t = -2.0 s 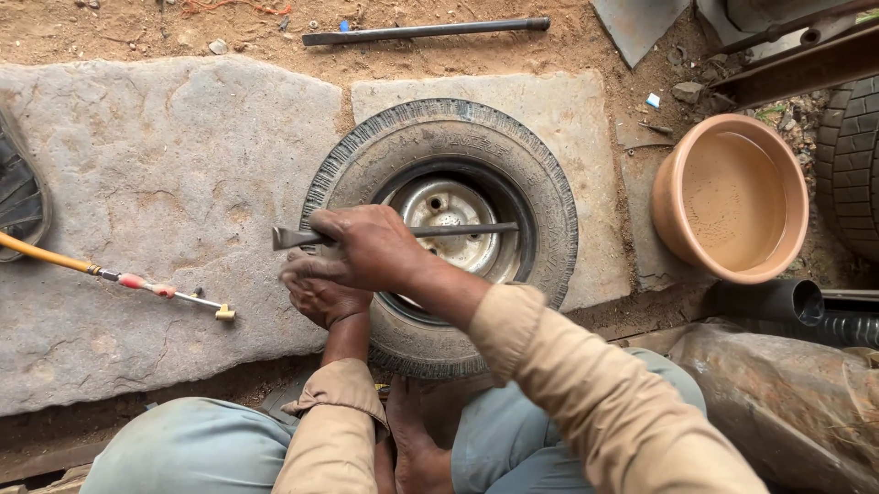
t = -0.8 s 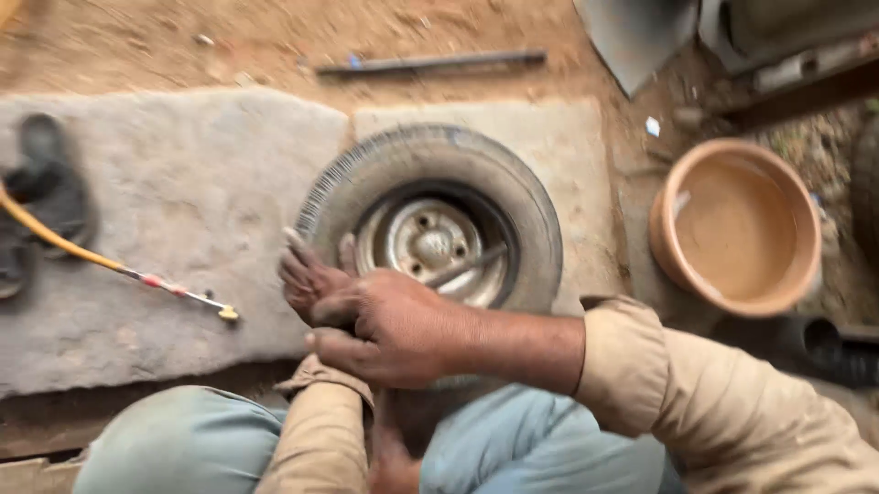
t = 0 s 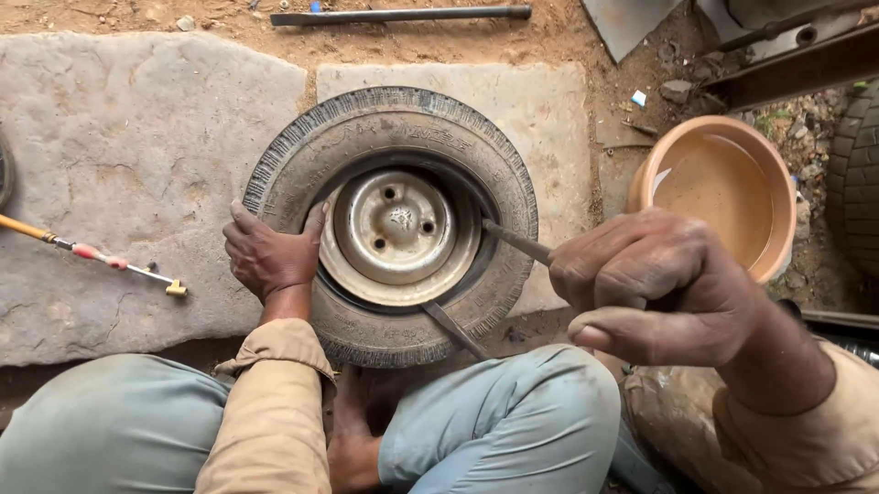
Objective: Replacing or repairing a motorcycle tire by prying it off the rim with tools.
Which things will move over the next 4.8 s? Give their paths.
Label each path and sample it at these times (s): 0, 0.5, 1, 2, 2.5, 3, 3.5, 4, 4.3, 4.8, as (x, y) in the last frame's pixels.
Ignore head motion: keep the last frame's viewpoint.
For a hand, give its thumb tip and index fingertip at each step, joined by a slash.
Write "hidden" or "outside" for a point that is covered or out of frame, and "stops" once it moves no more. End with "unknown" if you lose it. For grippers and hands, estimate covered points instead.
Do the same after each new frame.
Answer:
small tire on steel rim: (391, 226) (348, 243) (292, 314) (292, 314) (346, 273) (369, 260) (301, 290) (336, 273) (381, 242) (395, 206)
long tire iron with curved end: (547, 255) hidden hidden hidden (358, 304) (456, 276) (459, 306) (497, 285) (590, 284) (647, 199)
short flat tire lever: (461, 338) (461, 338) (461, 338) (437, 319) (424, 353) stops
left hand: (323, 209)/(232, 207) (312, 202)/(214, 202) (476, 362)/(502, 330) (453, 360)/(463, 349) (322, 207)/(233, 161) (341, 204)/(269, 142) (322, 190)/(270, 118) (337, 204)/(263, 144) (340, 203)/(262, 146) (329, 202)/(256, 135)
right hand: (578, 346)/(656, 339) (362, 304)/(348, 287) (265, 298)/(304, 295) (304, 310)/(338, 297) (361, 345)/(368, 317) (446, 367)/(464, 360) (478, 356)/(498, 341) (534, 307)/(554, 325) (634, 301)/(694, 314) (765, 191)/(775, 186)

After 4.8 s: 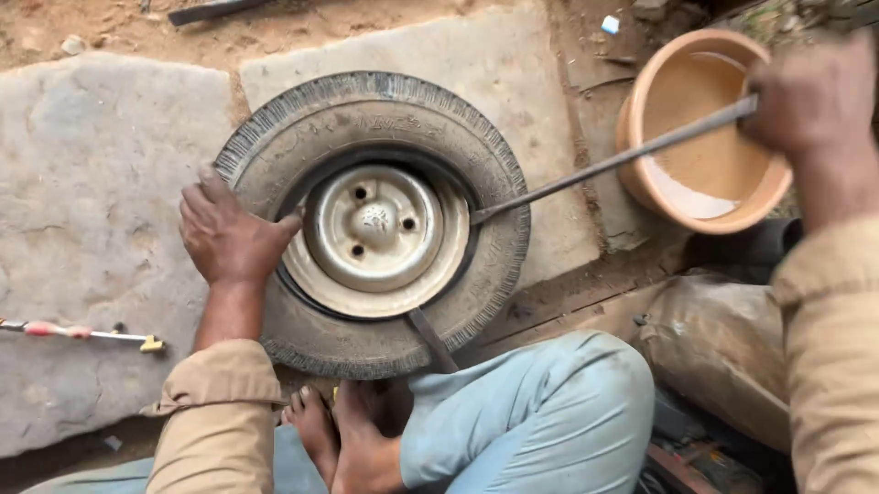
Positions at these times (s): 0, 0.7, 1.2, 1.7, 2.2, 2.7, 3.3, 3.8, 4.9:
small tire on steel rim: (371, 226) (364, 228) (350, 274) (338, 277) (338, 271) (329, 261) (341, 246) (355, 252) (368, 228)
long tire iron with curved end: (639, 151) (630, 188) (646, 289) (593, 296) (625, 223) (606, 190) (530, 181) (574, 327) (550, 362)
left hand: (303, 222)/(207, 167) (313, 225)/(210, 177) (312, 238)/(213, 190) (292, 278)/(223, 222) (330, 297)/(234, 242) (353, 321)/(239, 245) (359, 317)/(241, 243) (359, 308)/(259, 251) (463, 342)/(459, 350)
right hand: (765, 122)/(776, 116) (729, 140)/(735, 140) (745, 307)/(741, 299) (629, 312)/(618, 304) (658, 225)/(640, 216) (600, 195)/(588, 189) (538, 170)/(529, 174) (524, 305)/(523, 293) (467, 369)/(460, 348)

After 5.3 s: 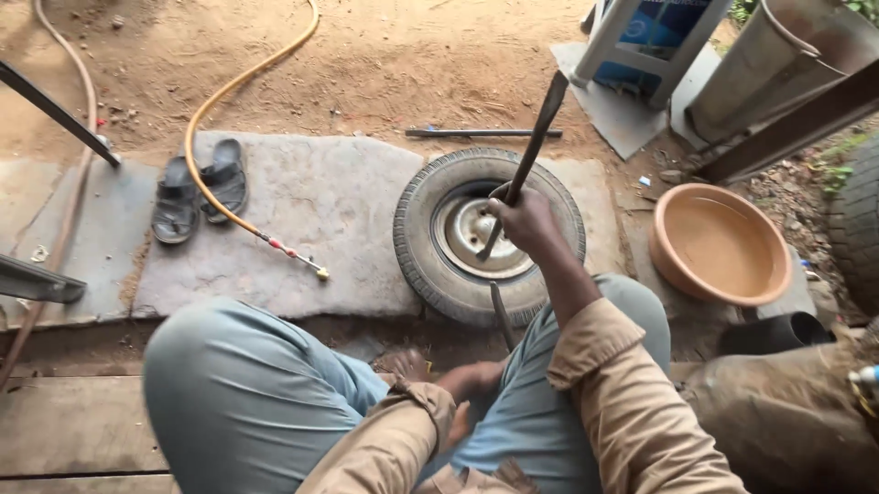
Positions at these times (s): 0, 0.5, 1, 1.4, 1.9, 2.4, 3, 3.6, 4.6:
long tire iron with curved end: (523, 170) (574, 181) (615, 202) (644, 199) (604, 220) (573, 205) (550, 185) (572, 226) (559, 205)
short flat tire lever: (503, 318) (487, 310) (572, 306) (579, 333) stops
left hand: (520, 344)/(512, 375) (511, 329)/(505, 351) (582, 331)/(562, 333) (536, 266)/(527, 270) (469, 257)/(457, 251) (448, 268)/(391, 243) (444, 274)/(381, 280) (432, 215)/(396, 180) (442, 265)/(374, 245)
right hand: (491, 202)/(493, 201) (538, 199)/(537, 197) (592, 201)/(595, 198) (601, 204)/(604, 202) (586, 224)/(588, 230) (561, 211)/(570, 221) (532, 189)/(546, 193) (555, 239)/(576, 258) (544, 214)/(558, 225)

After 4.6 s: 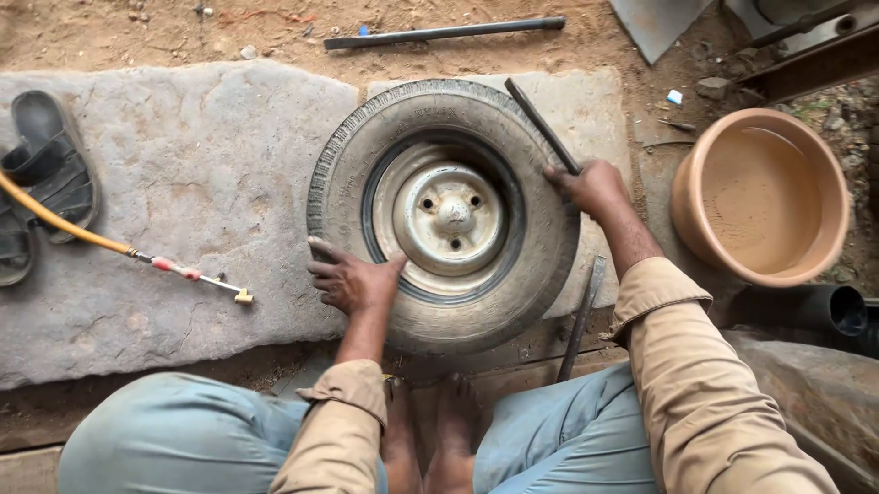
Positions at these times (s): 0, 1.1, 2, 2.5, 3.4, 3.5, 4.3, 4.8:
small tire on steel rim: (442, 215) (441, 202) (432, 188) (430, 194) (433, 191) (434, 195) (438, 222) (443, 225)
long tire iron with curved end: (566, 159) (556, 168) (505, 175) (535, 175) (478, 167) (476, 175) (441, 370) (414, 396)
left hand: (401, 256)/(301, 238) (389, 146)/(337, 130) (391, 151)/(333, 123) (392, 153)/(335, 122) (394, 152)/(337, 123) (394, 152)/(337, 124) (390, 163)/(337, 145) (354, 254)/(313, 299)
right hand: (544, 174)/(562, 186) (482, 205)/(505, 204) (454, 236)/(486, 225) (574, 125)/(589, 127) (539, 101)/(577, 159) (528, 129)/(586, 176) outside outside

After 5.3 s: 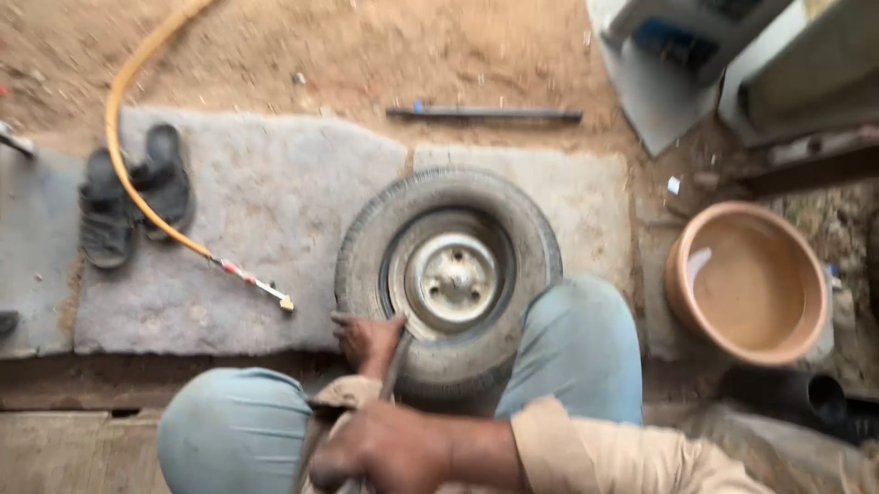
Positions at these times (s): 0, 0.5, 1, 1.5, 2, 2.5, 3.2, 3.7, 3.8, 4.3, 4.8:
small tire on steel rim: (449, 281) (457, 283) (469, 272) (470, 269) (469, 270) (460, 268) (458, 269) (462, 280) (455, 272) (463, 284) (435, 266)
long tire iron with curved end: (389, 384) (323, 338) (302, 288) (306, 189) (351, 186) (368, 190) (368, 186) (369, 189) (363, 179) (409, 209) (447, 133)
left hand: (403, 311)/(325, 314) (404, 277)/(344, 235) (365, 227)/(354, 252) (360, 231)/(344, 249) (348, 239)/(338, 251) (344, 234)/(333, 252) (345, 235)/(328, 253) (346, 233)/(332, 252) (347, 234)/(331, 251) (349, 241)/(333, 258) (386, 235)/(332, 222)
right hand: outside/(346, 479) (246, 406)/(249, 393) (187, 329)/(182, 311) (194, 155)/(198, 160) (310, 100)/(303, 116) (342, 110)/(336, 126) (346, 107)/(348, 130) (347, 109)/(345, 132) (348, 113)/(345, 134) (408, 201)/(406, 228) (460, 88)/(445, 134)

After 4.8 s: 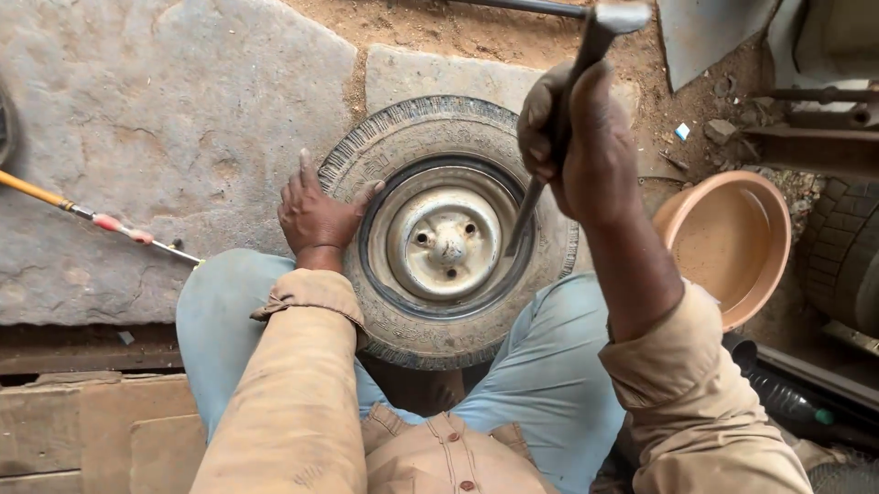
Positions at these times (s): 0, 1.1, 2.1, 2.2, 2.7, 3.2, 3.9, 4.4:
small tire on steel rim: (442, 233) (434, 250) (435, 256) (425, 252) (427, 245) stops
long tire iron with curved end: (559, 137) (600, 284) (446, 163) (429, 159) (428, 173) (419, 179) (419, 175) (557, 326)
left hand: (381, 185)/(300, 152) (515, 343)/(486, 297) (400, 170)/(332, 155) (398, 169)/(326, 149) (394, 167)/(324, 151) (392, 164)/(324, 150) (393, 168)/(326, 147) (388, 152)/(318, 146)
right hand: (621, 76)/(546, 126) (621, 242)/(597, 265) (436, 94)/(429, 144) (412, 98)/(413, 146) (405, 119)/(415, 165) (394, 135)/(409, 184) (337, 96)/(356, 130) (565, 448)/(575, 436)

